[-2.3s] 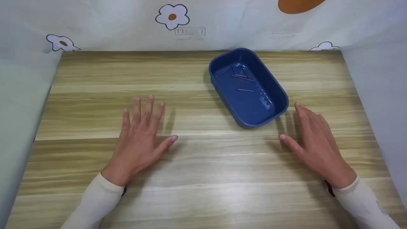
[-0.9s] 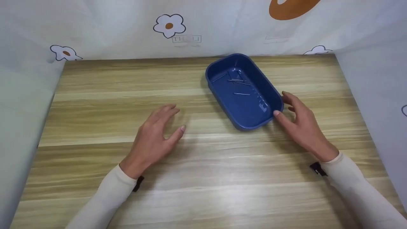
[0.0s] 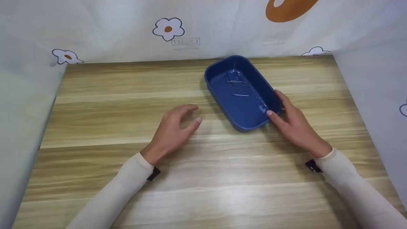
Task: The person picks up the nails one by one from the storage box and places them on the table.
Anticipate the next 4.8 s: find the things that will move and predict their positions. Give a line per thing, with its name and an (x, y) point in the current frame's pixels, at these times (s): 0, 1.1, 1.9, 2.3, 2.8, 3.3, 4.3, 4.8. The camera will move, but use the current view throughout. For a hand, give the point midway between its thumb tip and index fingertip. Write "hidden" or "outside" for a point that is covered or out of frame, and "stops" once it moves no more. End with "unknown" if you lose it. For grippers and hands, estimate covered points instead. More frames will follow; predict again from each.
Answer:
thin metal nail: (240, 95) (240, 95) (240, 95) (240, 95) (240, 95) (240, 95) (246, 95) (249, 95)
left hand: (197, 115) (220, 101) (233, 89) (237, 88) (238, 90) (235, 94) (238, 95) (240, 99)

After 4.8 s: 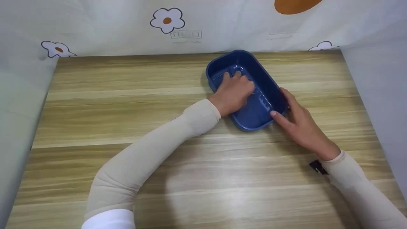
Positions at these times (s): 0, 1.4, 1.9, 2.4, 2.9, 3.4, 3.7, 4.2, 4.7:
thin metal nail: (254, 94) (249, 100) (242, 105) (232, 113) (225, 122) (219, 126) (216, 127) (213, 129) (212, 130)
left hand: (243, 97) (236, 99) (226, 108) (218, 115) (212, 124) (206, 128) (203, 129) stops

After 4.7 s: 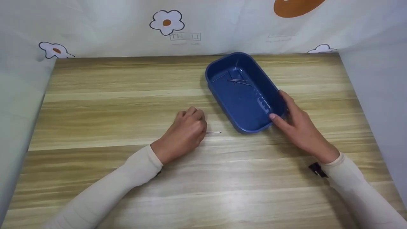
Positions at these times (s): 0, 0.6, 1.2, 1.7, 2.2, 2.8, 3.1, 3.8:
left hand: (199, 131) (204, 121) (215, 110) (221, 103) (226, 95) (228, 85) (228, 85) (228, 80)

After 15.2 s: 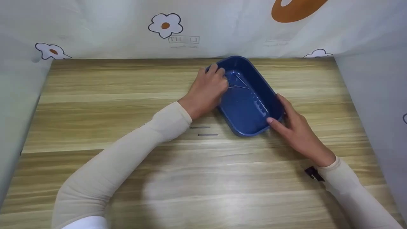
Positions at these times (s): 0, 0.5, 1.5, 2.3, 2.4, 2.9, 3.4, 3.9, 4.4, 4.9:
thin metal nail: (233, 87) (226, 88) (209, 100) (198, 116) (196, 116) (194, 119) (194, 120) (194, 119) hidden hidden
left hand: (217, 86) (210, 86) (193, 106) (185, 118) (184, 119) (180, 123) (183, 121) (193, 109) (209, 101) (217, 97)

